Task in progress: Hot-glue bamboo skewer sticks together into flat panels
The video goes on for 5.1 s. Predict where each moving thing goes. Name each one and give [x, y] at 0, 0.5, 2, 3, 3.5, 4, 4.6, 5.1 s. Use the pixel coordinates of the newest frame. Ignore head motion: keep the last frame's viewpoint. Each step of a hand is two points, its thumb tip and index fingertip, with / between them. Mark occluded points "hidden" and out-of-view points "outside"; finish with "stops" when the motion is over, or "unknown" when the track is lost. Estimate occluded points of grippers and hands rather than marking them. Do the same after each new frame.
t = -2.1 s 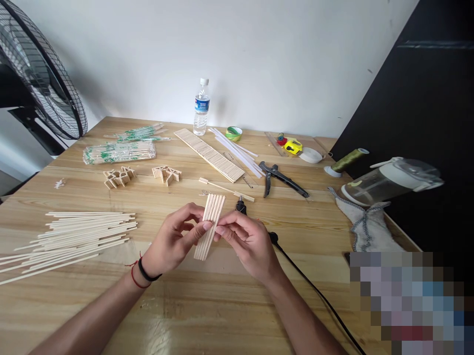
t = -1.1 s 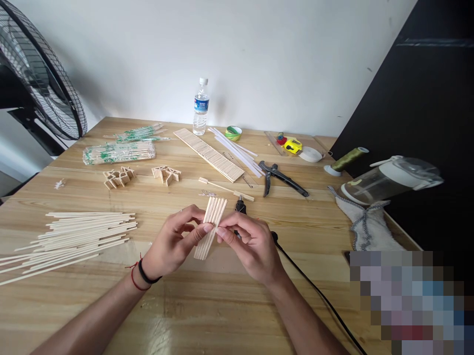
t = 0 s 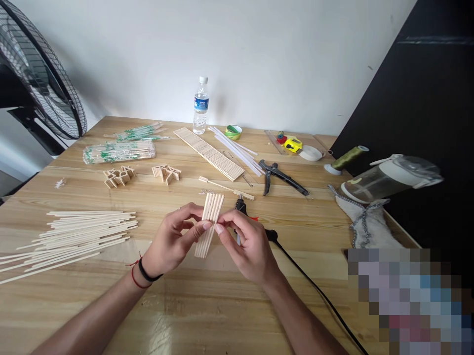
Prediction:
small flat panel of bamboo sticks: [209, 226] [209, 226] [205, 239] [208, 242] [215, 246] [216, 249] [218, 248] [223, 225]
left hand: [210, 225]/[212, 224] [210, 224]/[212, 225] [215, 226]/[211, 233] [216, 230]/[216, 235] [222, 238]/[225, 244] [226, 242]/[225, 247] [225, 238]/[226, 246] [220, 245]/[216, 230]
right hand: [217, 225]/[217, 232] [217, 224]/[217, 232] [227, 221]/[228, 232] [238, 206]/[229, 205] [242, 225]/[225, 206] [245, 231]/[229, 215] [244, 230]/[230, 215] [251, 214]/[240, 199]

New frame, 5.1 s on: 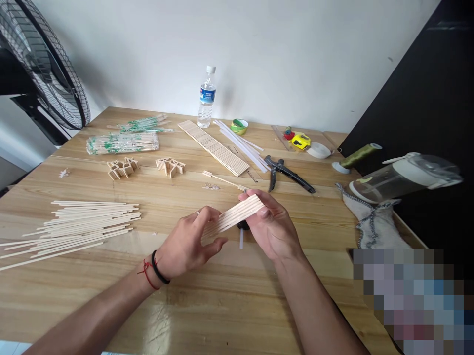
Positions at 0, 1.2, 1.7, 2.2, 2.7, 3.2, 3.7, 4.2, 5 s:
small flat panel of bamboo sticks: [228, 219] [229, 221] [216, 212] [214, 212] stops
left hand: [224, 238]/[220, 224] [221, 231]/[221, 232] [215, 224]/[214, 223] [214, 221]/[205, 231] [214, 222]/[201, 231] stops
right hand: [259, 208]/[247, 193] [248, 207]/[239, 197] [216, 221]/[219, 223] [214, 221]/[219, 225] [212, 221]/[217, 225] [212, 219]/[217, 225] [211, 220]/[218, 226] [212, 219]/[216, 226] [216, 218]/[217, 224]

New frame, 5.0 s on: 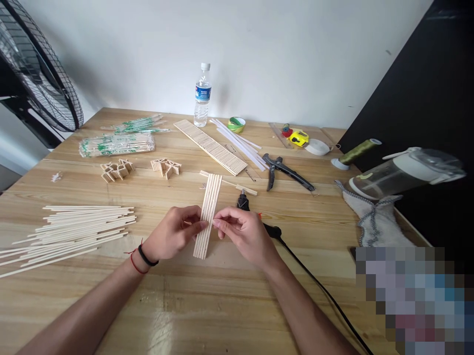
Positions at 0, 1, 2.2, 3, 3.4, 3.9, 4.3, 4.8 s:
small flat panel of bamboo sticks: [208, 215] [210, 213] [213, 210] [213, 210] [213, 210] [212, 212] [219, 220] [238, 247]
left hand: [210, 222]/[197, 232] [214, 221]/[210, 228] [215, 218]/[214, 228] [215, 218]/[213, 234] [216, 219]/[212, 235] [214, 218]/[213, 237] [220, 226]/[220, 245] [239, 254]/[226, 280]
right hand: [212, 220]/[214, 226] [214, 220]/[216, 227] [215, 218]/[217, 224] [215, 218]/[216, 227] [215, 218]/[217, 229] [213, 219]/[216, 228] [249, 197]/[228, 204] [292, 187]/[260, 224]

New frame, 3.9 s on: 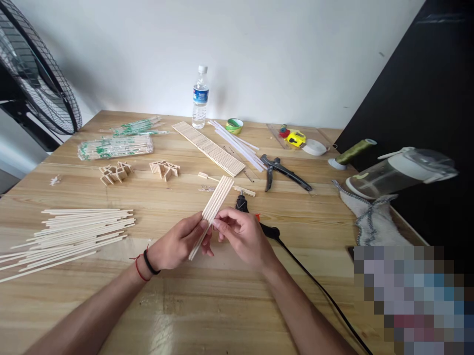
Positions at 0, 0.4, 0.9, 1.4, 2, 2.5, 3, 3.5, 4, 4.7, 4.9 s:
small flat panel of bamboo sticks: [211, 214] [218, 223] [237, 249] [238, 251] [234, 245] [225, 238] [237, 225] [250, 202] [254, 203] [260, 208] [260, 207]
left hand: [213, 220]/[213, 239] [219, 228]/[219, 247] [237, 255]/[225, 282] [232, 258]/[227, 281] [231, 249]/[223, 271] [224, 241]/[217, 262] [210, 225]/[221, 252] [199, 210]/[199, 227] [202, 213]/[200, 231] [205, 216]/[205, 234] [205, 215]/[204, 232]
right hand: [212, 221]/[215, 230] [247, 199]/[226, 206] [289, 189]/[258, 226] [273, 193]/[265, 230] [279, 188]/[257, 220] [274, 202]/[247, 193] [270, 214]/[261, 198] [282, 204]/[285, 185] [279, 203]/[280, 193] [269, 213]/[269, 199] [267, 215]/[268, 196]

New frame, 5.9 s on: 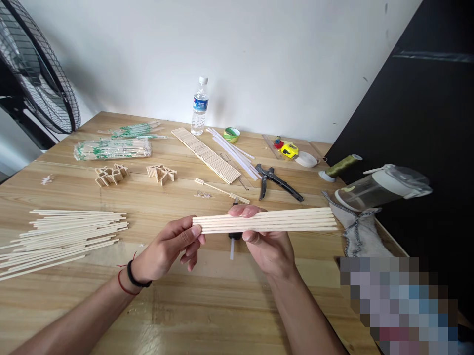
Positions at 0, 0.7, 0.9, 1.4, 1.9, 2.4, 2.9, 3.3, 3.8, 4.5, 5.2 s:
small flat panel of bamboo sticks: [263, 222] [267, 221] [268, 220] [274, 217] [259, 218] [232, 231] [192, 240] [187, 238] [183, 238] stops
black hot glue gun: [237, 225] [237, 225] [237, 225] [237, 225] [237, 225] [237, 225] [237, 225] [235, 224] [237, 217] [217, 235] [224, 234]
left hand: [202, 226]/[203, 243] [206, 229]/[206, 248] [205, 228]/[210, 246] [211, 236]/[213, 253] [216, 247]/[217, 256] [216, 283]/[206, 281] [210, 230]/[209, 233] [206, 226]/[202, 230] [199, 213]/[197, 229] [201, 217]/[195, 235] [203, 217]/[196, 234]
right hand: [245, 231]/[245, 217] [232, 234]/[234, 219] [234, 232]/[236, 218] [230, 239]/[227, 224] [219, 250]/[214, 229] [221, 255]/[208, 223] [239, 218]/[244, 215] [244, 239]/[240, 225] [236, 220]/[239, 227] [230, 230]/[237, 247] [229, 229]/[241, 248]

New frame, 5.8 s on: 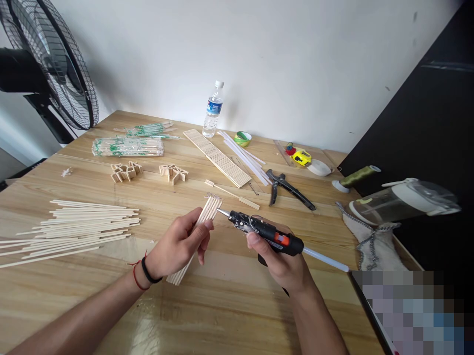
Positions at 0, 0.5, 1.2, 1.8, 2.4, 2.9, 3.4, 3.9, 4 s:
black hot glue gun: [267, 234] [269, 233] [272, 231] [277, 227] [267, 230] [264, 229] [267, 226] [263, 227] [264, 222]
right hand: [244, 229]/[254, 250] [245, 228]/[256, 248] [246, 226]/[256, 245] [254, 222]/[253, 241] [267, 231]/[244, 243] [260, 231]/[241, 243] [275, 221]/[246, 242] [265, 211]/[246, 242] [268, 206]/[250, 234]

